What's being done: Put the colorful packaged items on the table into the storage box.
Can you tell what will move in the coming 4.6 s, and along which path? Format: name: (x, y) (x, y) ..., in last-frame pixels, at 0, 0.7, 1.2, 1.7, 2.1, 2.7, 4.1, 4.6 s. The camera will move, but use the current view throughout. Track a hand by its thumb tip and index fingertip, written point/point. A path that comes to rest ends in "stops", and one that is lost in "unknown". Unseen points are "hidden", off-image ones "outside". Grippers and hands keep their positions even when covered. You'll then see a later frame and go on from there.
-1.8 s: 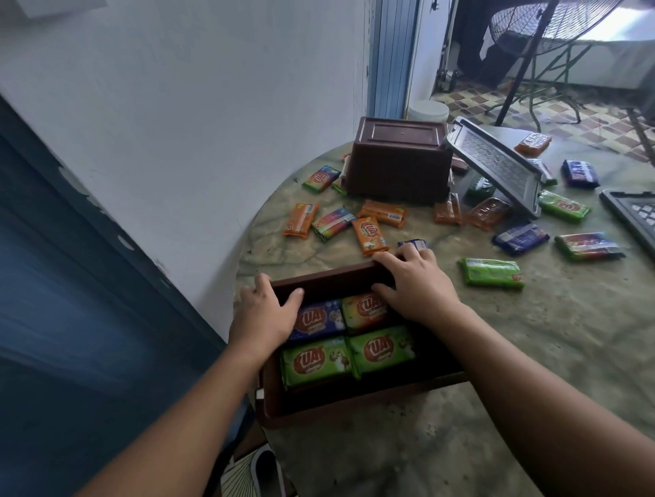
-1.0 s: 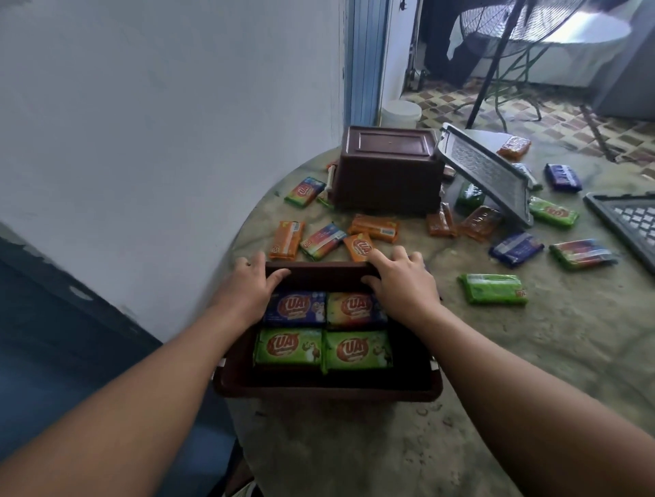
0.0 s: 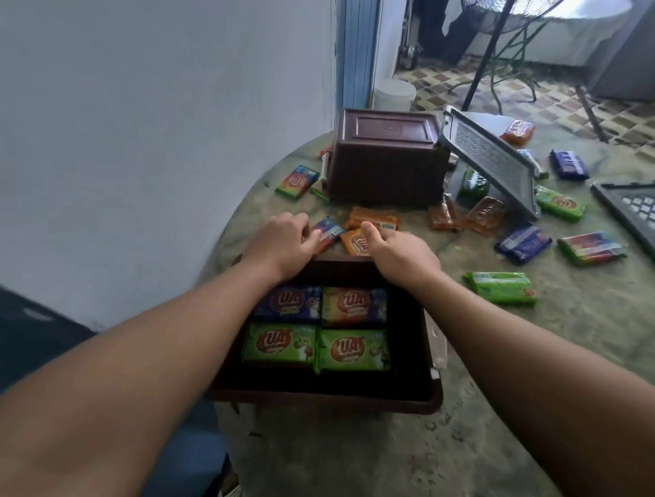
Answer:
rainbow packet: (325, 234) (330, 231) (314, 203) (295, 326) (297, 337) (298, 335) (296, 342) (296, 342)
orange packet: (356, 242) (357, 247) (360, 209) (347, 303) (346, 336) (349, 338) (347, 343) (344, 345)
left hand: (319, 230)/(305, 239) (334, 245)/(319, 224) (331, 223)/(304, 185) (305, 359)/(299, 301) (303, 354)/(305, 308) (288, 322)/(302, 298) (298, 363)/(311, 322) (310, 345)/(304, 315)
right hand: (365, 221)/(373, 242) (347, 264)/(371, 240) (344, 224)/(374, 202) (346, 341)/(355, 285) (350, 371)/(340, 313) (348, 370)/(341, 308) (343, 367)/(335, 311) (332, 348)/(337, 307)

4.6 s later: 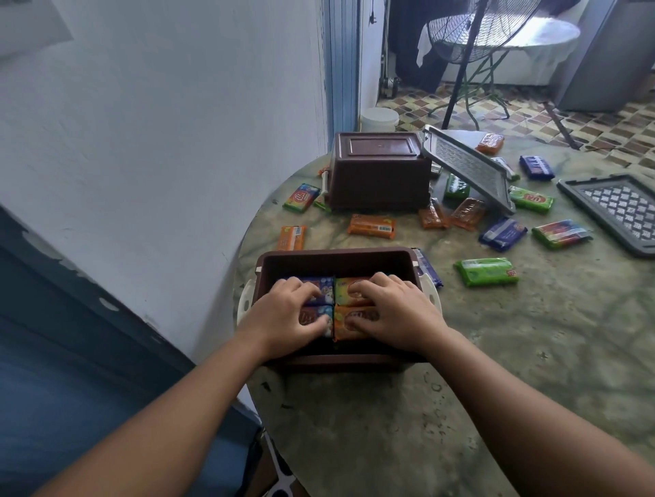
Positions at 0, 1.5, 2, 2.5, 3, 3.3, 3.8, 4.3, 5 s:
orange packet: (292, 238) (325, 245) (321, 240) (310, 222) (322, 288) (320, 279) (317, 286) (313, 287) (312, 287)
orange packet: (372, 225) (359, 229) (349, 240) (351, 227) (361, 289) (358, 289) (358, 288) (357, 285) (358, 281)
left hand: (328, 318)/(321, 296) (318, 263)/(311, 233) (322, 257)/(307, 234) (321, 242)/(296, 212) (327, 304)/(314, 267) (320, 292)/(318, 269) (320, 281)/(328, 275) (315, 300)/(312, 270) (314, 298)/(313, 269)
right hand: (347, 318)/(348, 288) (363, 252)/(364, 220) (352, 255)/(361, 227) (350, 255)/(367, 217) (360, 309)/(359, 266) (361, 311)/(359, 269) (359, 308)/(360, 265) (358, 302)/(356, 265) (366, 258)/(359, 261)

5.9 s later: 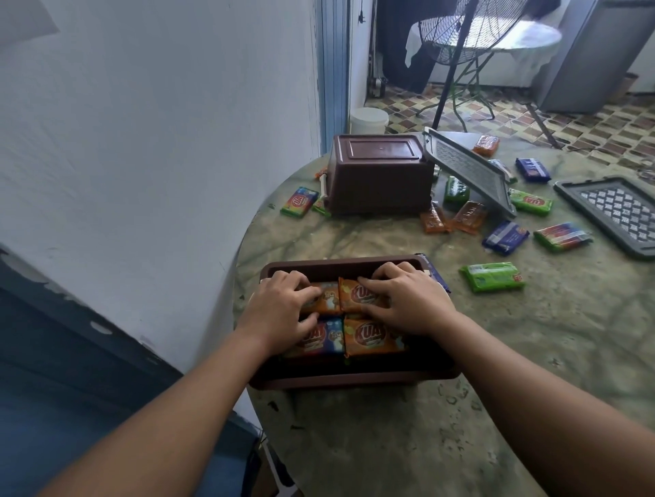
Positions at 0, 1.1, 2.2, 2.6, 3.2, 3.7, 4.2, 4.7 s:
dark blue packet: (434, 273) (434, 273) (464, 277) (456, 212) (327, 317) (325, 335) (328, 327) (323, 333)
green packet: (492, 277) (485, 280) (484, 280) (476, 244) (367, 317) stops
left hand: (321, 312)/(320, 285) (483, 259)/(462, 248) (475, 274)/(432, 257) (467, 221)/(417, 188) (336, 341)/(322, 302) (330, 348)/(332, 314) (326, 312)/(327, 298) (330, 351)/(324, 309)
right hand: (358, 303)/(357, 275) (490, 287)/(489, 267) (479, 291)/(503, 274) (469, 249)/(495, 245) (361, 344)/(367, 293) stops

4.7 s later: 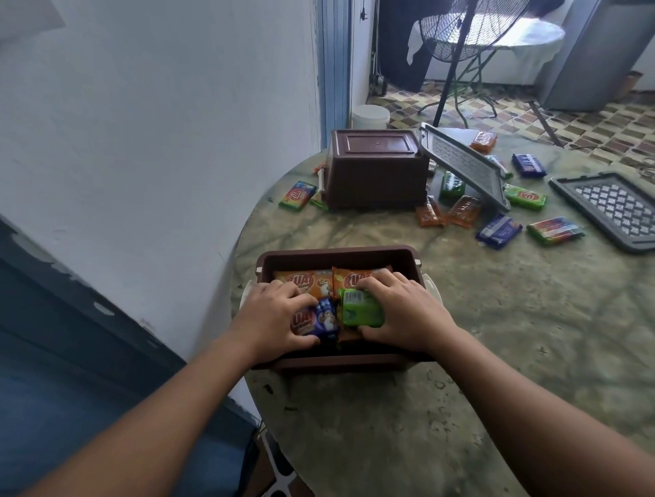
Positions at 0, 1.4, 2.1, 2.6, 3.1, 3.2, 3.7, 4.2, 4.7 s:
green packet: (361, 307) (366, 314) (362, 334) (366, 319) (363, 306) (362, 306) (361, 318) (360, 316) (364, 326)
left hand: (322, 336)/(317, 297) (322, 334)/(313, 301) (320, 333)/(316, 297) (321, 332)/(315, 298) (322, 333)/(315, 299) (322, 333)/(315, 298) (319, 334)/(315, 298) (329, 325)/(311, 289) (277, 276)/(259, 283)
right hand: (357, 328)/(357, 282) (370, 283)/(362, 281) (351, 332)/(355, 308) (353, 307)/(362, 297) (373, 301)/(370, 276) (363, 326)/(358, 278) (358, 337)/(363, 291) (351, 306)/(367, 282) (411, 283)/(411, 275)

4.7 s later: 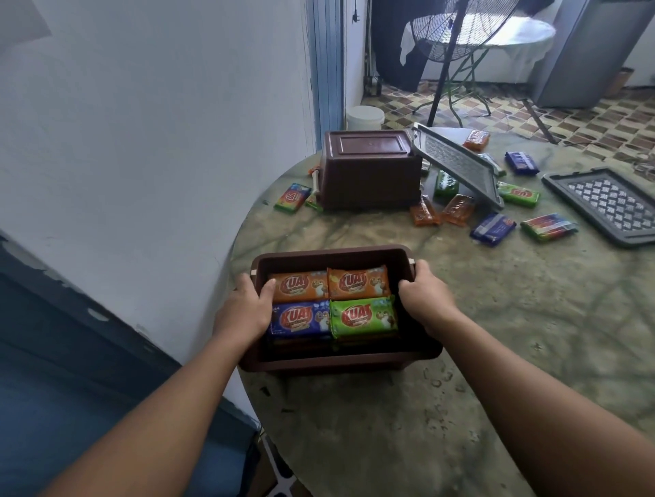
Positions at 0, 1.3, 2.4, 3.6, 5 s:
brown storage box: (337, 309) (344, 321) (417, 377) (568, 430) outside
left hand: (272, 278)/(254, 285) (261, 308)/(249, 314) (314, 410)/(298, 422) outside outside
right hand: (406, 282)/(405, 274) (404, 287)/(404, 276) (443, 311)/(434, 295) (521, 337)/(505, 323) (598, 310)/(567, 303)

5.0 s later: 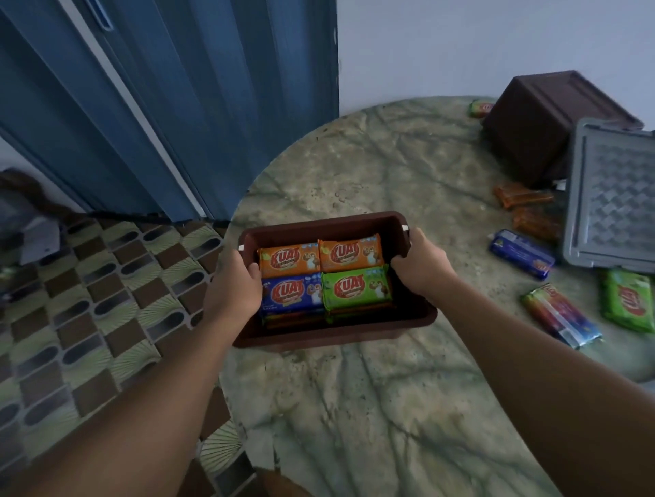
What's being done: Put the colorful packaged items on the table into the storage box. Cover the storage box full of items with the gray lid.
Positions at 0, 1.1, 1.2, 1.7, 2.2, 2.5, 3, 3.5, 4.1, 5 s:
brown storage box: (331, 282) (393, 364) (403, 374) (452, 449) outside outside outside stops
large gray lid: outside outside outside outside outside outside outside (651, 448) outside (528, 436)
left hand: (252, 259)/(242, 264) (290, 350)/(278, 352) (297, 359)/(286, 363) (330, 420)/(313, 415) (353, 457)/(338, 461) (397, 468)/(360, 433) outside outside/(590, 457) outside/(632, 416) (592, 470)/(408, 437)
right hand: (399, 256)/(403, 239) (463, 317)/(460, 296) (470, 325)/(469, 304) (525, 388)/(527, 365) (566, 431)/(571, 409) (578, 417)/(577, 383) outside outside outside (653, 406)/outside

